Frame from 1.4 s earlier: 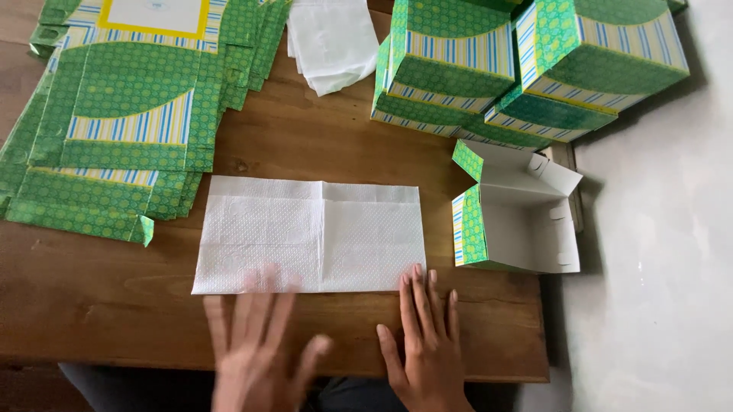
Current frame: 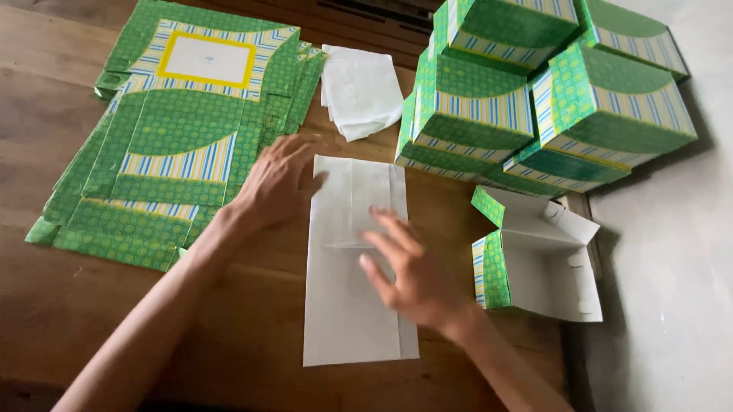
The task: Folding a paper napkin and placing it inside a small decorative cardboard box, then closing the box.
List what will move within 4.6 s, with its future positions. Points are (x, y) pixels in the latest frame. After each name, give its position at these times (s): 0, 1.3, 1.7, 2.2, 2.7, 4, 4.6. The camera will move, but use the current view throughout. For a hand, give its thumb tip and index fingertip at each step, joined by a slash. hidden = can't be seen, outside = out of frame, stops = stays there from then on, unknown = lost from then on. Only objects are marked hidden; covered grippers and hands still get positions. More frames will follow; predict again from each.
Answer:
white paper napkin: (359, 261) (372, 291) (358, 276) (355, 271) (358, 275) (365, 280) (366, 282)
left hand: (324, 178)/(325, 151) (330, 211)/(336, 164) (325, 247)/(329, 200) (326, 270)/(326, 236) (330, 273)/(321, 233) (332, 286)/(315, 247) (317, 246)/(317, 223)
right hand: (362, 259)/(359, 237) (404, 217)/(404, 213) (399, 229)/(385, 231) (409, 247)/(385, 232) (395, 253)/(371, 226) (352, 274)/(336, 249) (353, 274)/(336, 248)

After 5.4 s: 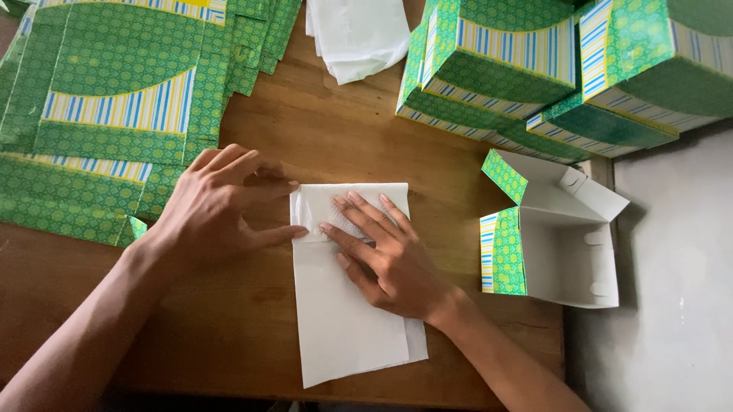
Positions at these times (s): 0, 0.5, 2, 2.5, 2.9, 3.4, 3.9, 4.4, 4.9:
left hand: (303, 232)/(298, 187) (301, 237)/(296, 189) (299, 239)/(295, 193) (299, 238)/(297, 181) (300, 238)/(312, 186) (297, 247)/(327, 176) (285, 226)/(282, 165) (321, 238)/(304, 168) (310, 231)/(313, 185)
right hand: (342, 256)/(323, 227) (343, 250)/(325, 225) (395, 215)/(383, 173) (414, 196)/(403, 161) (403, 203)/(398, 164) (330, 240)/(331, 187) (371, 220)/(389, 168) (370, 220)/(390, 170) (384, 212)/(409, 156)

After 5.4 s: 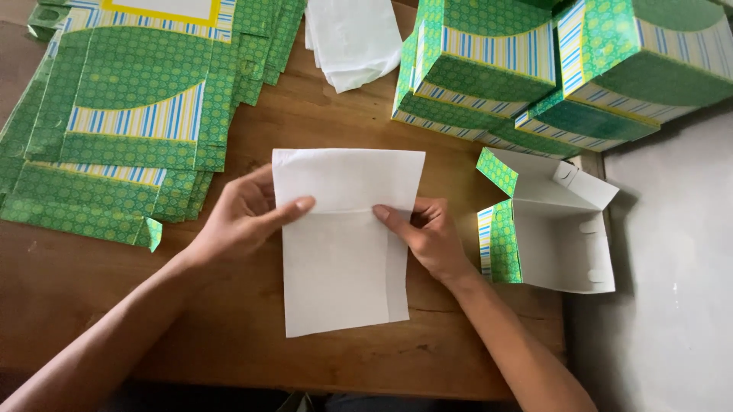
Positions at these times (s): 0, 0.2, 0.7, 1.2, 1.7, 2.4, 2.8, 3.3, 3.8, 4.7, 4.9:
white paper napkin: (346, 238) (343, 240) (343, 251) (347, 253) (348, 248) (354, 232) (353, 223) (356, 223) (351, 214) stops
left hand: (322, 202)/(324, 177) (324, 210)/(324, 206) (294, 204)/(315, 194) (315, 221)/(323, 200) (313, 220)/(317, 189) (319, 241)/(328, 202) (314, 218)/(318, 203) (316, 229)/(301, 140) (313, 213)/(315, 213) (320, 223)/(313, 207) (304, 196)/(286, 141)
right hand: (374, 209)/(372, 215) (365, 207)/(369, 210) (388, 213)/(385, 200) (412, 203)/(394, 164) (388, 202)/(387, 193) (390, 198)/(393, 190) (381, 208)/(389, 200) (378, 210)/(392, 199) (365, 224)/(364, 199) (363, 220)/(357, 214) (362, 223)/(359, 216)

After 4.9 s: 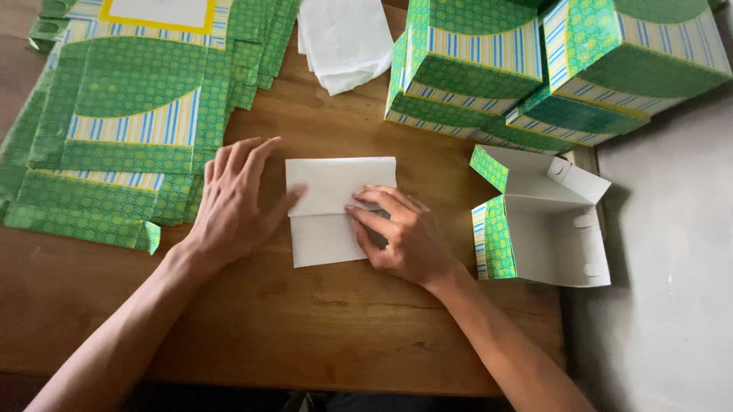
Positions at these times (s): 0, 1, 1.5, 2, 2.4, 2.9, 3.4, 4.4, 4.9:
white paper napkin: (341, 211) (354, 268) (347, 255) (340, 270) (340, 273) (340, 273) (298, 222) (346, 289) (318, 235)
left hand: (297, 197)/(279, 143) (366, 213)/(371, 187) (343, 218)/(347, 210) (361, 201)/(359, 199) (365, 208)/(366, 205) (366, 199)/(365, 202) (307, 140)/(304, 143) (374, 208)/(371, 216) (324, 154)/(321, 164)
right hand: (355, 222)/(352, 216) (374, 227)/(389, 238) (366, 208)/(365, 213) (353, 225)/(367, 244) (364, 217)/(372, 241) (363, 220)/(367, 237) (367, 215)/(361, 222) (365, 219)/(368, 238) (370, 209)/(367, 225)

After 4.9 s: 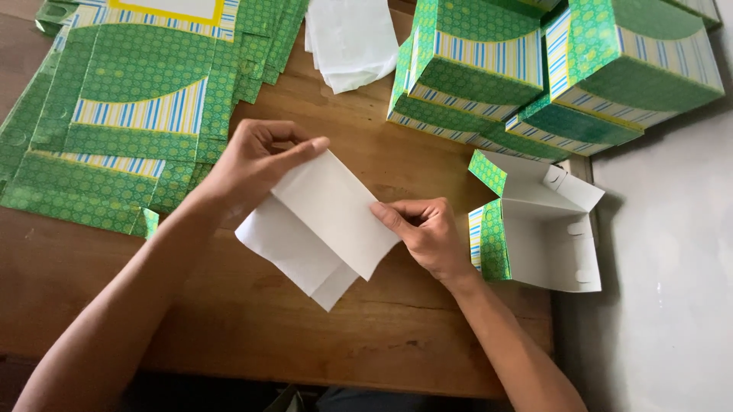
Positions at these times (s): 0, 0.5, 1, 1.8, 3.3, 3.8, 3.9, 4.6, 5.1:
white paper napkin: (318, 227) (331, 263) (330, 271) (366, 195) (353, 200) (344, 251) (348, 255) (349, 276) (336, 255)
left hand: (328, 146)/(324, 157) (338, 194)/(347, 175) (313, 219)/(320, 214) (336, 209)/(345, 188) (317, 191)/(325, 166) (340, 219)/(346, 199) (347, 221)/(352, 200) (354, 206)/(348, 217) (342, 196)/(337, 197)
right hand: (371, 203)/(367, 219) (373, 225)/(378, 238) (373, 222)/(371, 232) (382, 202)/(390, 199) (402, 194)/(389, 185) (367, 227)/(360, 207) (354, 235)/(357, 234) stops

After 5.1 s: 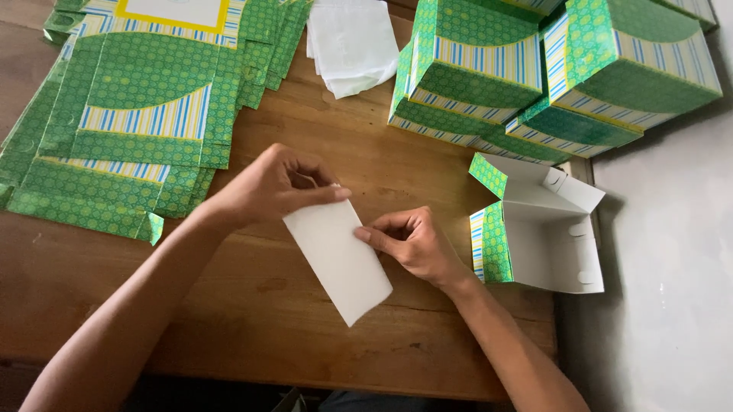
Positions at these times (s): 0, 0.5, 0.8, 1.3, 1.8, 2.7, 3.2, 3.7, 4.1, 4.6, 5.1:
white paper napkin: (338, 259) (302, 208) (310, 210) (346, 243) (343, 251) (361, 263) (325, 223) (343, 173) (346, 195) (368, 204) (365, 210)
left hand: (343, 200)/(339, 201) (298, 153)/(293, 157) (302, 155)/(295, 159) (346, 188)/(339, 192) (345, 192)/(341, 195) (361, 205)/(355, 217) (318, 163)/(313, 177) (344, 174)/(349, 156) (342, 160)/(353, 177) (365, 260)/(367, 217) (352, 225)/(349, 221)
right hand: (356, 234)/(359, 241) (360, 235)/(360, 239) (384, 215)/(384, 203) unknown

